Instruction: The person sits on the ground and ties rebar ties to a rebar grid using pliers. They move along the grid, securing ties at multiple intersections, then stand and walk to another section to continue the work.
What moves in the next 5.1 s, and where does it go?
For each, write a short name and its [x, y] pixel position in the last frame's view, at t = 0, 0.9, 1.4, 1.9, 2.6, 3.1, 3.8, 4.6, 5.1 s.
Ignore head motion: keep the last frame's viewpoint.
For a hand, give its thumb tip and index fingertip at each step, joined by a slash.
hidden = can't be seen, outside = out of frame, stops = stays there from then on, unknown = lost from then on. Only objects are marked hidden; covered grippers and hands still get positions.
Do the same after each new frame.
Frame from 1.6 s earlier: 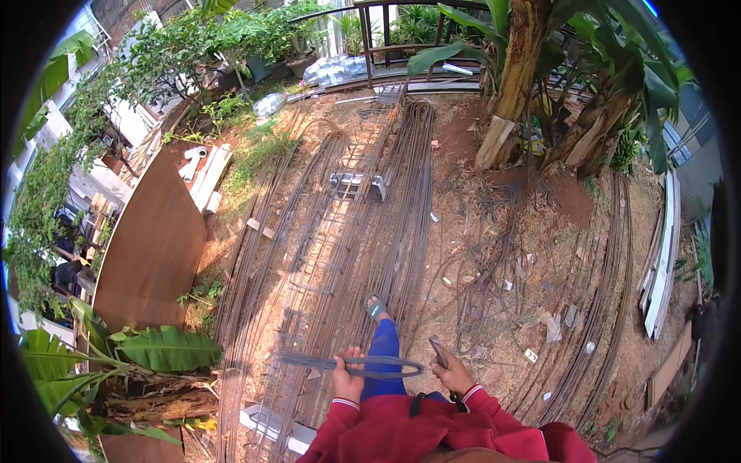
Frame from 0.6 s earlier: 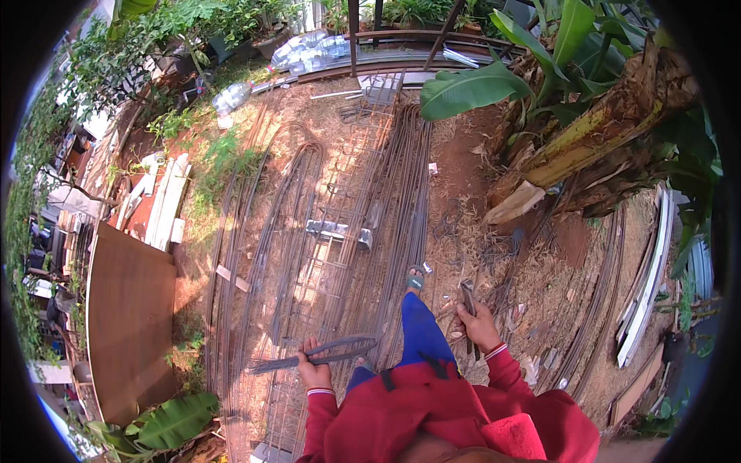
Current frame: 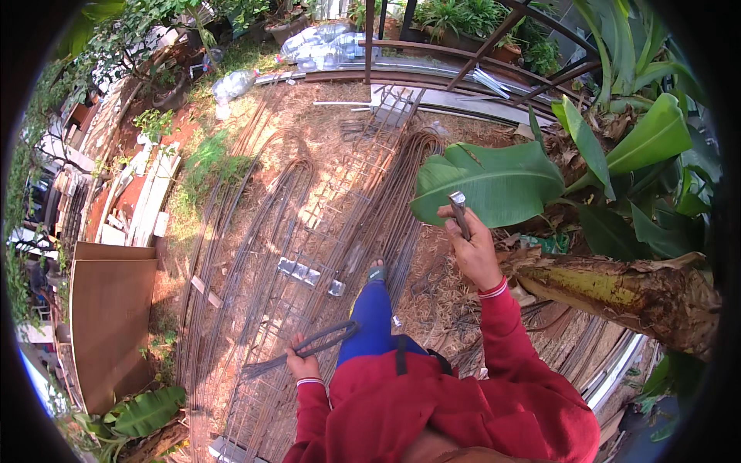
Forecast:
bundle of grey tie wire: [301, 351] [356, 251] [438, 236] [448, 232] [484, 203] [473, 211] [437, 227] [417, 242] [426, 168]
metal pliers: [461, 219] [498, 181] [522, 136] [494, 116] [486, 100] [473, 99] [446, 138] [430, 149] hidden
left hand: [281, 349]/[289, 339] [336, 261]/[339, 252] [427, 246]/[422, 235] [435, 241]/[436, 231] [471, 206]/[472, 201] [466, 219]/[465, 214] [443, 234]/[438, 229] [414, 226]/[415, 229] [396, 162]/[393, 162]
right hand: [448, 224]/[445, 216] [491, 163]/[487, 169] [503, 126]/[505, 130] [489, 120]/[492, 122] [486, 103]/[486, 104] [470, 104]/[467, 104] [452, 139]/[447, 135] [417, 107]/[412, 105] [413, 106]/[410, 105]

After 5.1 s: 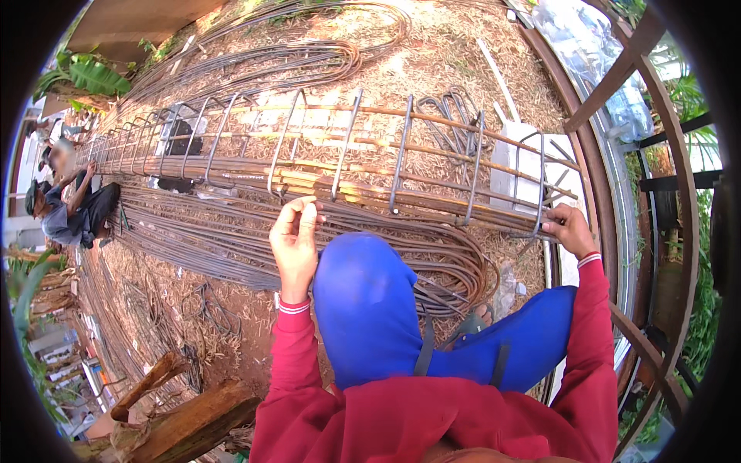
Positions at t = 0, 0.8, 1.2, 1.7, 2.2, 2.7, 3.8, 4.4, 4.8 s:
long rebar cage with stirrups: [286, 145] [234, 141] [291, 145] stops
left hand: [311, 207]/[314, 200] [381, 214]/[372, 198] [392, 222]/[382, 205] [384, 221]/[380, 210] [396, 223]/[388, 209] [383, 208]/[381, 198] [380, 195]/[383, 187] [372, 194]/[377, 181] [370, 189]/[372, 180]
right hand: [546, 228]/[547, 218] [550, 199]/[555, 191] [530, 232]/[536, 221] [535, 237]/[537, 221] [547, 213]/[550, 199] [544, 203]/[544, 199] [552, 208]/[559, 197] [538, 219]/[538, 221] [550, 216]/[556, 230]

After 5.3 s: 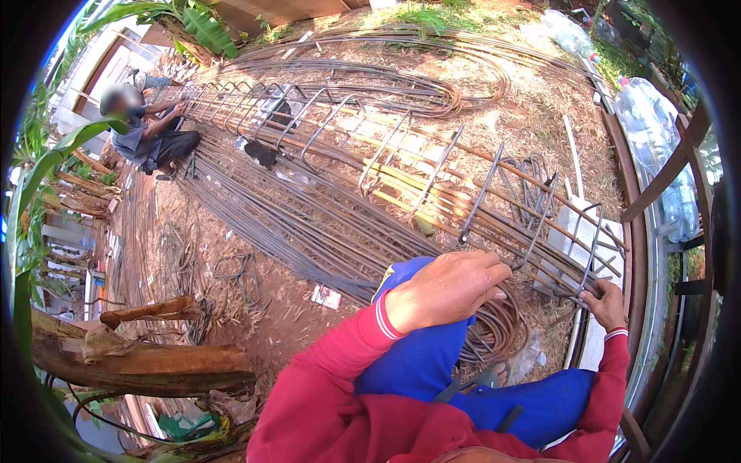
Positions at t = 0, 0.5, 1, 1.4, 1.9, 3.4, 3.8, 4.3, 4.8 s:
left hand: [497, 290]/[498, 269] [495, 292]/[496, 270] [484, 286]/[488, 267] [491, 291]/[496, 271] [496, 295]/[498, 273] [494, 261]/[487, 248] [490, 255]/[483, 241] [481, 271]/[481, 247] [495, 271]/[502, 259]
right hand: [585, 293]/[591, 297] [589, 274]/[597, 266] [580, 297]/[584, 281] [585, 287]/[595, 265] [585, 288]/[586, 276] [575, 294]/[590, 264] [570, 294]/[580, 279] [573, 285]/[580, 285] [577, 277]/[584, 282]

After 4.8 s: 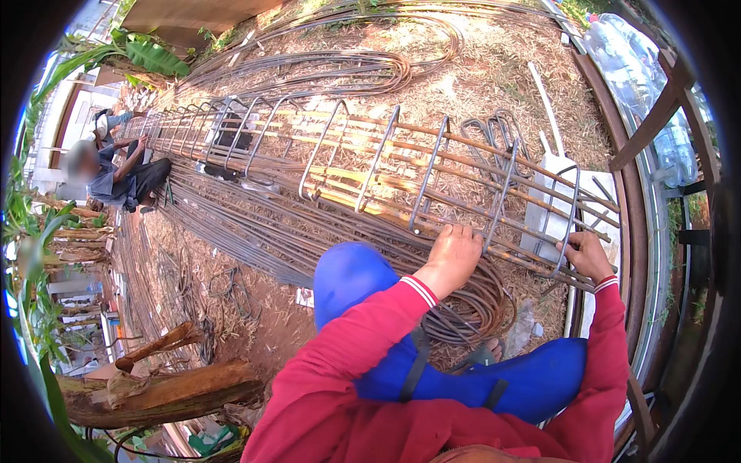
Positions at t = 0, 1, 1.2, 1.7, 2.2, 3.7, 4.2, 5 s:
left hand: [465, 252]/[471, 238] [468, 239]/[474, 230] [469, 240]/[476, 232] [481, 239]/[488, 218] [469, 213]/[474, 195] [466, 188]/[471, 176] [469, 188]/[469, 187] [489, 201]/[489, 199]
right hand: [561, 247]/[570, 251] [544, 259]/[546, 251] [568, 224]/[569, 222] [574, 211]/[577, 207] [574, 213]/[577, 203] [563, 236]/[563, 229] [574, 217]/[579, 202] [590, 188]/[596, 183]

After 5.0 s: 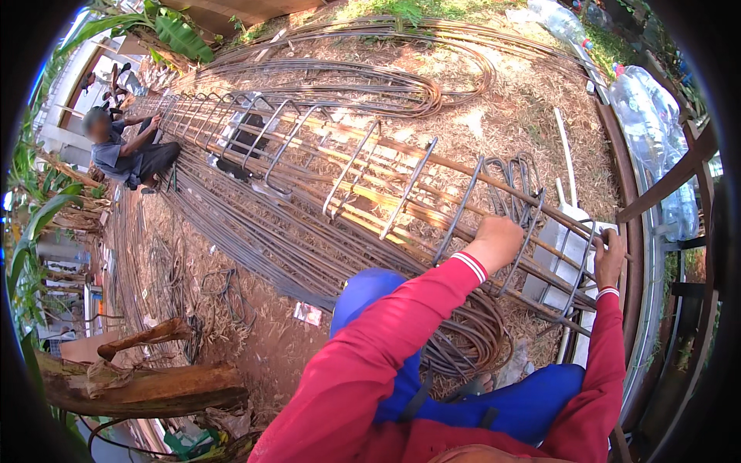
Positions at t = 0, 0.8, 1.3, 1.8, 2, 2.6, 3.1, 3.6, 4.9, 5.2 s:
left hand: [505, 243]/[505, 240] [481, 244]/[477, 236] [498, 237]/[500, 231] [480, 227]/[477, 221] [485, 229]/[474, 220] [488, 227]/[484, 215] [496, 243]/[491, 230] [433, 275]/[430, 235] [303, 178]/[315, 184] [293, 170]/[314, 171]
right hand: [598, 239]/[604, 234] [553, 293]/[559, 281] [570, 283]/[576, 275] [580, 274]/[588, 261] [565, 300]/[568, 291] [569, 305]/[565, 308] [568, 303]/[565, 321] [564, 304]/[565, 319] [558, 313]/[569, 320] [561, 309]/[571, 315]

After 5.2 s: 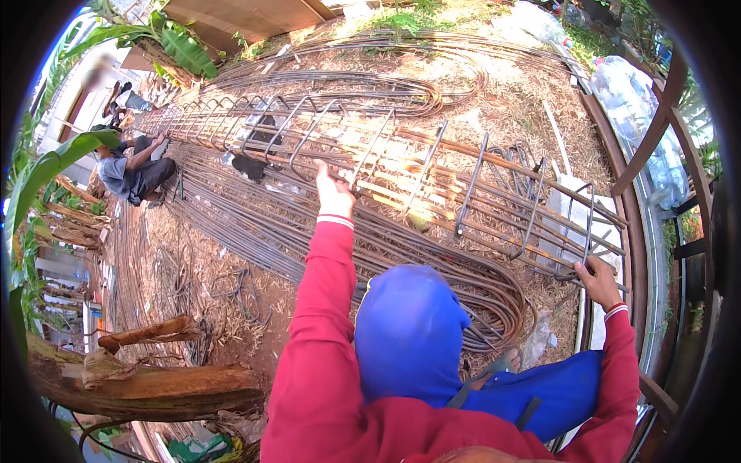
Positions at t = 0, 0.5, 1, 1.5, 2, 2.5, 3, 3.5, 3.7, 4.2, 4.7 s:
long rebar cage with stirrups: [372, 152] [374, 153] [375, 153] [370, 154] [357, 158] [407, 167] [407, 161] [413, 163] [412, 169] [346, 137] [382, 152]
left hand: [315, 159]/[332, 163] [314, 165]/[334, 168] [320, 166]/[335, 171] [318, 162]/[332, 169] [295, 161]/[307, 166] [305, 163]/[311, 162] [307, 156]/[317, 157] [311, 160]/[319, 162] [316, 169]/[316, 165] [305, 155]/[316, 158] [313, 164]/[325, 166]
right hand: [576, 265]/[586, 272] [580, 258]/[587, 271] [578, 262]/[587, 270] [588, 251]/[590, 270] [626, 294]/[621, 295] [597, 272]/[590, 264] [594, 273]/[591, 265] [595, 272]/[591, 264] [584, 278]/[579, 268] [640, 264]/[632, 260] [604, 214]/[606, 212]

